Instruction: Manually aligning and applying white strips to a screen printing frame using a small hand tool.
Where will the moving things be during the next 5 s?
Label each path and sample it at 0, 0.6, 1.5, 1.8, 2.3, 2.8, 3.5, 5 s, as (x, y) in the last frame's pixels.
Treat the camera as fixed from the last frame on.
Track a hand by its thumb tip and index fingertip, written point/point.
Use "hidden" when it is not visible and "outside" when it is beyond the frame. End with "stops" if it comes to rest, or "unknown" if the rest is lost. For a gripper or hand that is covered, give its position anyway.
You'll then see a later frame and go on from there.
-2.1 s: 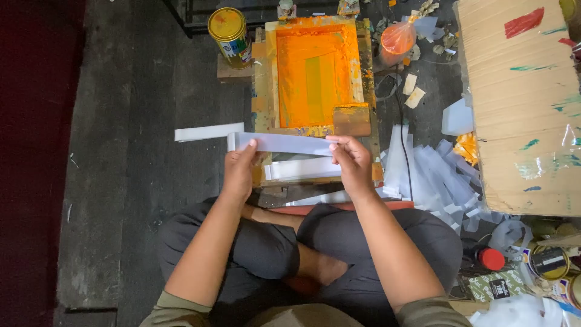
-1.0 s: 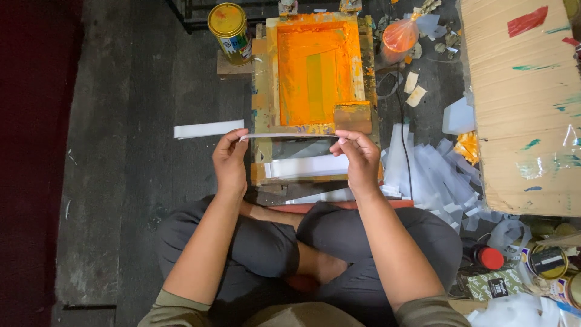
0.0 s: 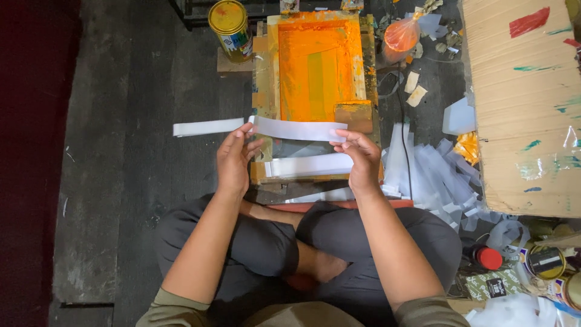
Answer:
translucent white strip with folded end: (298, 131) (297, 133) (305, 135) (313, 138) (333, 159) (342, 165) (345, 170) (282, 150)
left hand: (238, 134)/(250, 124) (253, 136)/(248, 132) (259, 142)/(253, 129) (265, 145)/(259, 131) (285, 158)/(283, 142) (293, 169)/(293, 148) (299, 178)/(302, 163) (226, 133)/(234, 148)
right hand: (344, 143)/(339, 131) (343, 140)/(340, 133) (344, 140)/(350, 120) (333, 149)/(332, 132) (316, 158)/(309, 139) (312, 161)/(306, 158) (310, 163)/(313, 176) (327, 151)/(322, 165)

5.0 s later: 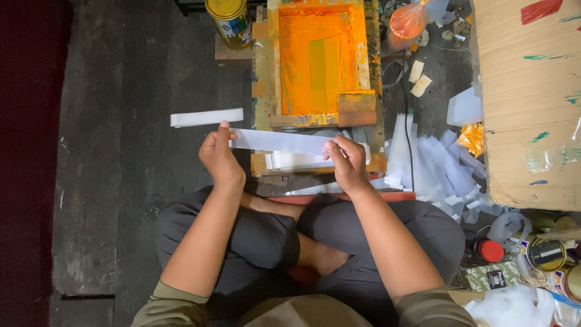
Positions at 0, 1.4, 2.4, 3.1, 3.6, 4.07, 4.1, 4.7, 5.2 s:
translucent white strip with folded end: (282, 142) (263, 165) (295, 138) (300, 126) (300, 124) (299, 124) (299, 123) (299, 125) (304, 125)
left hand: (223, 124)/(231, 140) (299, 158)/(309, 148) (270, 149)/(273, 140) (254, 127)/(255, 121) (251, 127)/(250, 120) (250, 127)/(249, 122) (249, 127)/(249, 123) (249, 127)/(249, 127) (249, 130)/(253, 122)
right hand: (328, 143)/(323, 158) (302, 158)/(306, 173) (341, 128)/(340, 133) (348, 126)/(347, 127) (347, 126)/(347, 123) (348, 126)/(348, 122) (348, 126)/(348, 122) (350, 129)/(348, 124) (353, 133)/(354, 122)

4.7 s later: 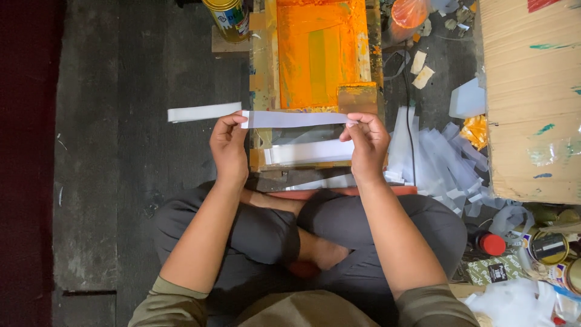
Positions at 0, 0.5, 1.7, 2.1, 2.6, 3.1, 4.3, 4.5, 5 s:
translucent white strip with folded end: (298, 119) (303, 119) (325, 131) (348, 153) (341, 159) (351, 151) (298, 132) (287, 129) (280, 127)
left hand: (246, 121)/(246, 121) (247, 124)/(251, 116) (273, 133)/(267, 121) (293, 151)/(290, 139) (300, 161)/(299, 153) (295, 154)/(293, 149) (251, 128)/(246, 125) (241, 124)/(235, 123) (233, 121)/(222, 119)
right hand: (350, 123)/(349, 117) (354, 126)/(355, 116) (332, 133)/(335, 111) (307, 152)/(302, 140) (302, 153)/(304, 164) (318, 143)/(311, 147) (332, 132)/(324, 136) (333, 132)/(323, 136) (331, 129)/(324, 130)

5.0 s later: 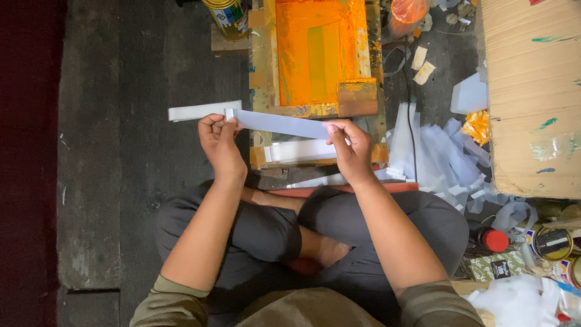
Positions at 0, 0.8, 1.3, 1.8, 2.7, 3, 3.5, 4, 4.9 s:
translucent white strip with folded end: (280, 124) (275, 124) (259, 139) (265, 139) (285, 122) (239, 86) (211, 87) (214, 92) (209, 103)
left hand: (233, 120)/(221, 118) (244, 120)/(255, 103) (291, 149)/(287, 140) (289, 148)/(284, 142) (242, 120)/(242, 120) (187, 77)/(186, 74) (185, 98)/(182, 95) (187, 102)/(186, 96) (182, 90)/(162, 80)
right hand: (330, 126)/(323, 128) (327, 126)/(324, 118) (303, 141)/(297, 130) (304, 145)/(301, 132) (334, 129)/(334, 118) (296, 101)/(297, 90) (242, 81)/(233, 70) (244, 83)/(242, 77) (317, 132)/(307, 112)

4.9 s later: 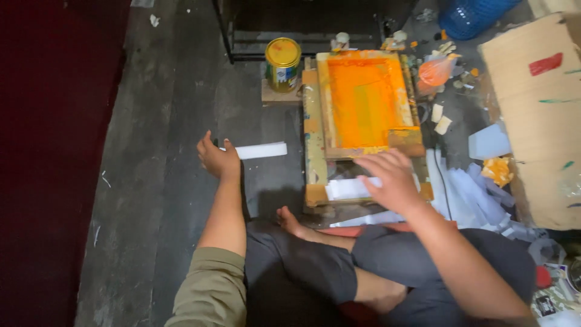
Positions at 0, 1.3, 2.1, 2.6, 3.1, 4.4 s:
left hand: (226, 142)/(210, 133) (343, 203)/(339, 175) (342, 204)/(337, 184) (340, 204)/(335, 185) (337, 206)/(331, 186) (324, 195)/(323, 180)
right hand: (362, 177)/(356, 160) (387, 195)/(382, 172) (391, 197)/(385, 177) (389, 201)/(385, 179) (391, 203)/(387, 182) (394, 202)/(397, 177)

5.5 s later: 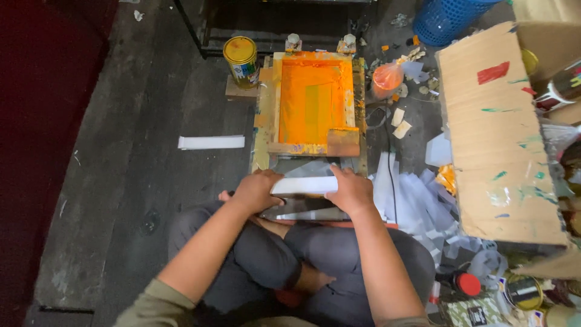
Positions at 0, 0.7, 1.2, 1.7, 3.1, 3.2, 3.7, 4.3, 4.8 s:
right hand: (330, 192)/(334, 169) (332, 200)/(333, 178) (334, 199)/(332, 177) (330, 198)/(328, 181) (331, 197)/(329, 182) stops

